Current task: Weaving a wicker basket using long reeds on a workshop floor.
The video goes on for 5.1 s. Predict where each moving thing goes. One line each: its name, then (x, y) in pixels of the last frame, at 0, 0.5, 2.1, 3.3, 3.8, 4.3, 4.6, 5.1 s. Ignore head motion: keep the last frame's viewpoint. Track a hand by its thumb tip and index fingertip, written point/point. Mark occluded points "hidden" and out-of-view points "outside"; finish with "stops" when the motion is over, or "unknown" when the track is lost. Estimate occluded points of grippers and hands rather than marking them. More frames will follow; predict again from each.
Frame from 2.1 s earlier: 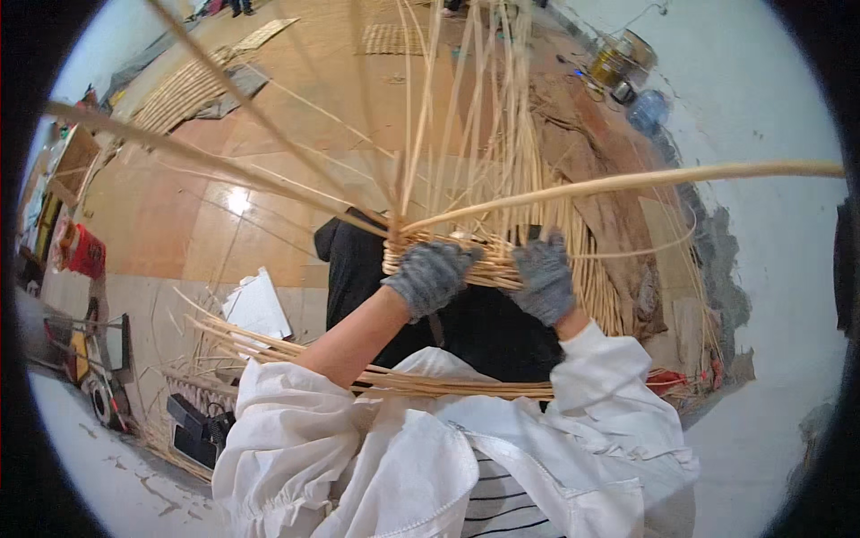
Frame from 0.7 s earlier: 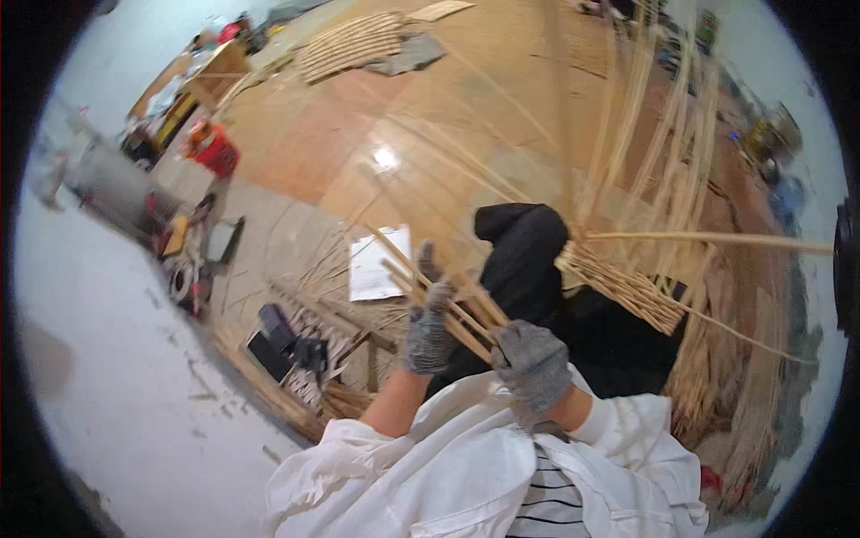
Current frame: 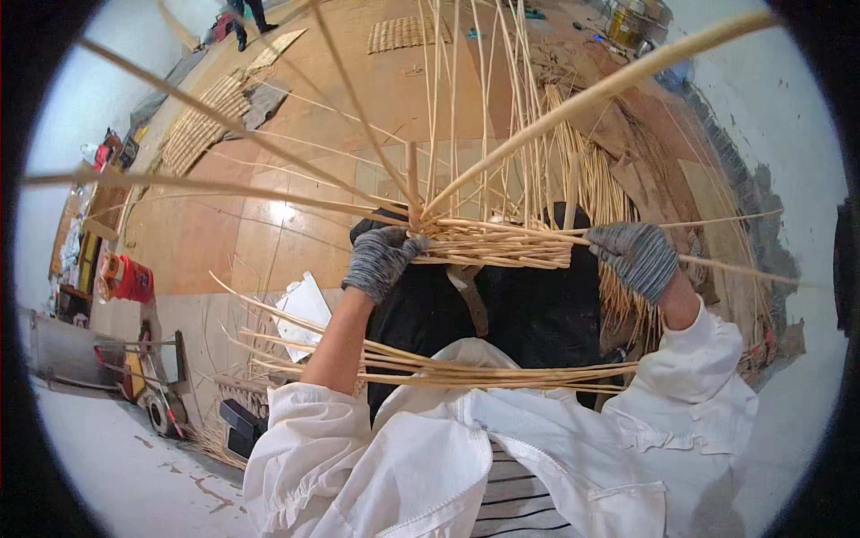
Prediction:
partly woven wicker basket: (492, 245) (492, 242) (504, 245) (493, 252) (510, 249) (485, 246) stops
single long reed: (632, 250) (623, 251) (522, 121) (629, 201) (641, 203) (679, 188) (555, 74) hidden
left hand: (416, 241)/(405, 232) (406, 222)/(398, 234) (466, 224)/(450, 226) (458, 227)/(443, 227) (448, 226)/(439, 210) (545, 235)/(524, 234) (540, 218)/(515, 228) (519, 268)/(530, 227)
right hand: (598, 251)/(592, 236) (568, 250)/(565, 245) (507, 167)/(507, 160) (604, 197)/(589, 209) (586, 199)/(581, 209) (667, 180)/(660, 191) (563, 92)/(557, 95) (550, 276)/(550, 221)

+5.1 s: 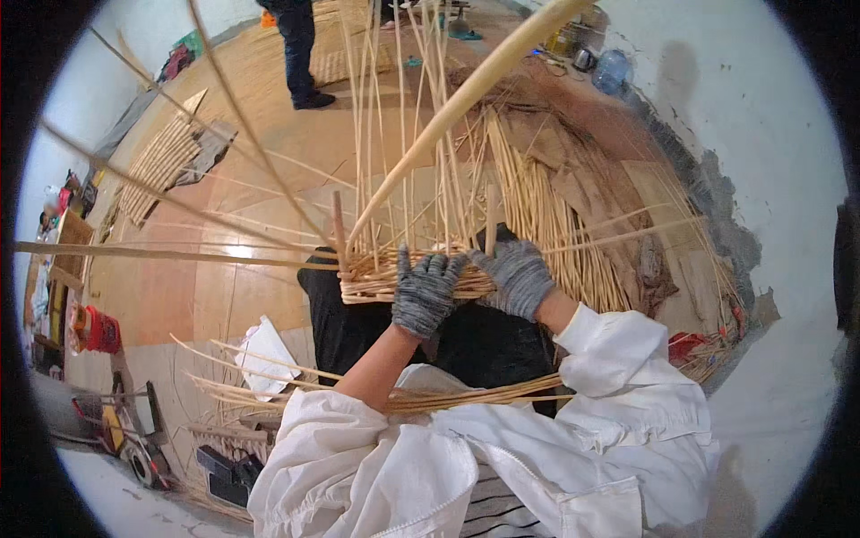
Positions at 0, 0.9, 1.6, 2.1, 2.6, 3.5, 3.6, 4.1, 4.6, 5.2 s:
partly woven wicker basket: (414, 278) (432, 265) (431, 268) (411, 275) (414, 276) (419, 282) (419, 282) (419, 282) (429, 275) (425, 263)
small bundle of long reeds: (423, 401) (423, 401) (423, 401) (423, 401) (423, 401) (347, 386) (350, 382) (401, 397) stops
single long reed: hidden hidden hidden hidden hidden (308, 334) (311, 329) (391, 314) (538, 228) (426, 220)
left hand: (455, 293)/(460, 252) (412, 290)/(407, 250) (389, 290)/(368, 258) (418, 297)/(380, 263) (359, 358)/(277, 329) (258, 389)/(255, 372) (260, 388)/(257, 370) (288, 361)/(286, 345) (389, 282)/(374, 270) (401, 239)/(395, 207)
right hand: (485, 297)/(478, 244) (446, 287)/(455, 245) (468, 287)/(452, 246) (366, 144)/(368, 164) (416, 218)/(408, 201) (355, 359)/(353, 352) (361, 351)/(358, 345) (428, 401)/(426, 371) (340, 256)/(325, 232) (406, 206)/(432, 209)

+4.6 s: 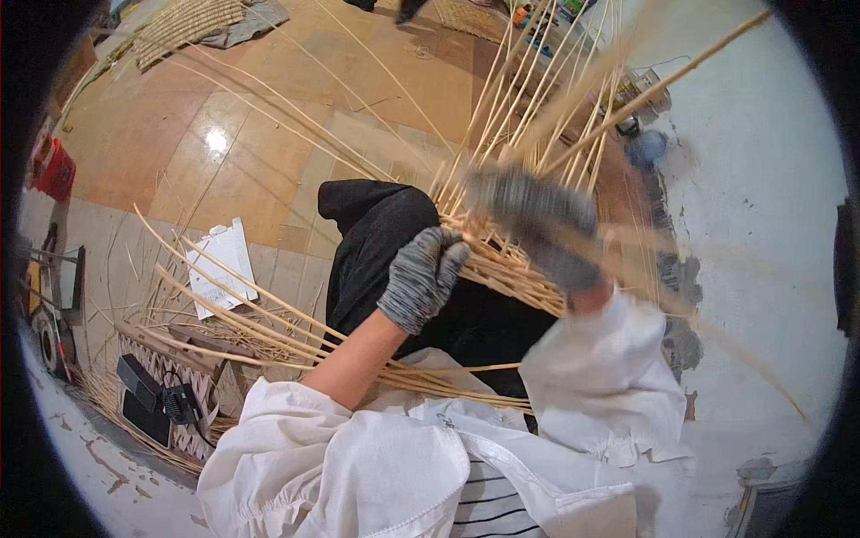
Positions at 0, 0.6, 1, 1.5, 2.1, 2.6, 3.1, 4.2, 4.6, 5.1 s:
partly woven wicker basket: (508, 269) (505, 254) (492, 263) (492, 273) (477, 260) (501, 274) (512, 276) (496, 262) (481, 263) (473, 260)
single long reed: (632, 276) (586, 234) (546, 259) (576, 268) (541, 325) (537, 321) (616, 294) (540, 342) (512, 165) (580, 175)
left hand: (463, 258)/(449, 238) (504, 224)/(494, 187) (511, 252)/(493, 231) (506, 267)/(495, 244) (490, 232)/(501, 234) (524, 198)/(516, 236) (482, 166)/(494, 203) (468, 252)/(449, 210) (447, 235)/(435, 211) (438, 233)/(431, 210)
right hand: (518, 230)/(506, 194) (617, 227)/(611, 233) (548, 287)/(541, 256) (527, 279)/(536, 274) (500, 312)/(485, 287) (499, 306)/(484, 276) (575, 277)/(564, 268) (501, 294)/(499, 269) (488, 178)/(497, 147) (574, 204)/(569, 176)

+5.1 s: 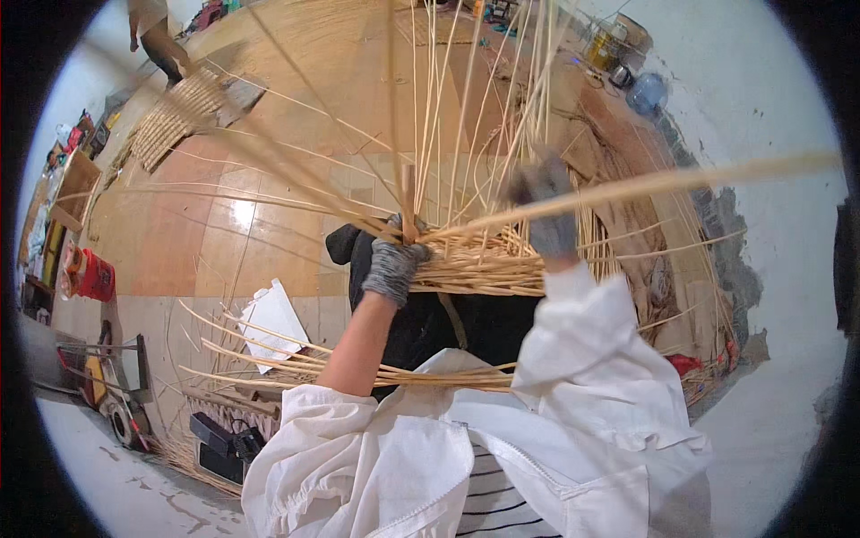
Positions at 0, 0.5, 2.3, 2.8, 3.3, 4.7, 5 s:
small bundle of long reeds: (403, 377) (403, 377) (403, 377) (403, 377) (508, 344) (595, 280) hidden
single long reed: (535, 155) (595, 260) (636, 264) hidden hidden hidden hidden
left hand: (430, 249)/(419, 230) (468, 341)/(473, 305) (515, 263)/(469, 222) (492, 301)/(509, 256) (339, 407)/(336, 398) (567, 398)/(566, 387) (423, 310)/(424, 309)
right hand: (536, 186)/(528, 158) (558, 247)/(553, 247) (607, 253)/(597, 254) (539, 326)/(556, 266) (595, 280)/(598, 275) (574, 315)/(570, 316) (580, 318)/(585, 298)

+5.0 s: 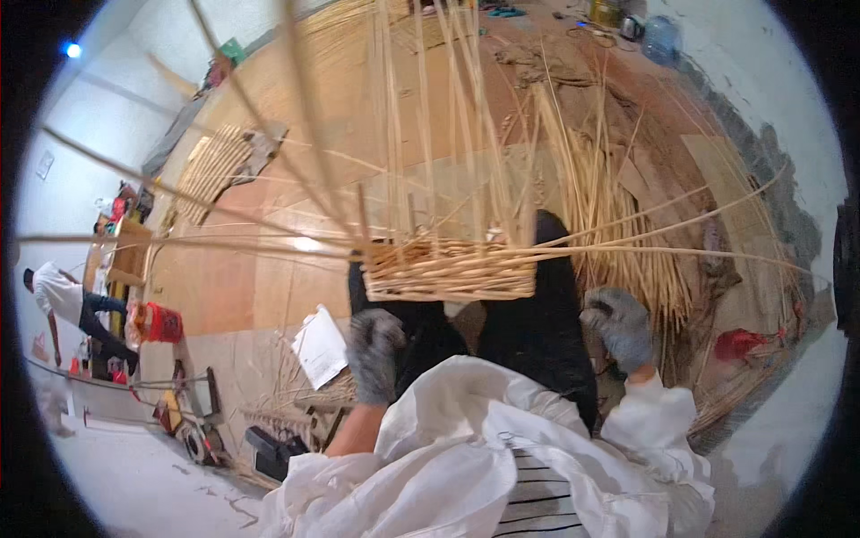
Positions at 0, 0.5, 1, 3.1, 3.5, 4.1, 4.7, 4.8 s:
partly woven wicker basket: (450, 272) (458, 271) (434, 280) (442, 271) (468, 265) (448, 271) stops
left hand: (392, 325)/(396, 323) (406, 297)/(387, 267) (408, 308)/(385, 275) (397, 290)/(396, 284) (425, 245)/(413, 256) (421, 235)/(406, 245) (473, 229)/(466, 216) (488, 241)/(476, 233)
right hand: (582, 312)/(589, 288) (425, 227)/(426, 217) (462, 152)/(462, 140) (490, 213)/(479, 245) (418, 149)/(412, 133) (465, 231)/(463, 231) (599, 214)/(609, 211) (594, 207)/(609, 208)

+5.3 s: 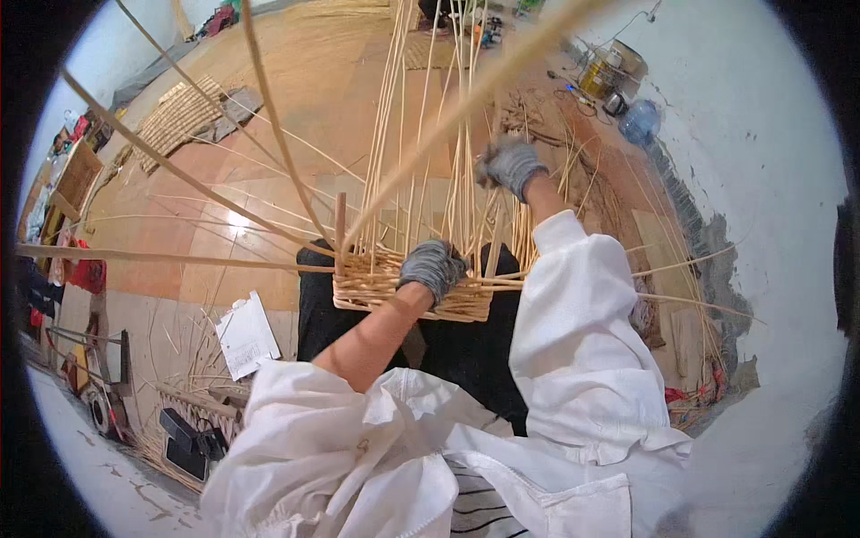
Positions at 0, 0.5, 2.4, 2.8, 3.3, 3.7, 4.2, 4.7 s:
partly woven wicker basket: (410, 286) (402, 281) (423, 270) (420, 278) stops
left hand: (469, 263)/(452, 265) (469, 307)/(474, 270) (335, 236)/(344, 233) (341, 274)/(346, 268) (333, 295)/(333, 290) (408, 351)/(401, 345) (419, 366)/(408, 360) (117, 264)/(120, 245)
right hand: (495, 177)/(507, 170) (484, 275)/(500, 243) (489, 246)/(492, 237) (588, 425)/(610, 428) (577, 464)/(586, 469) (488, 345)/(485, 336) (469, 370)/(470, 360) (605, 355)/(600, 328)

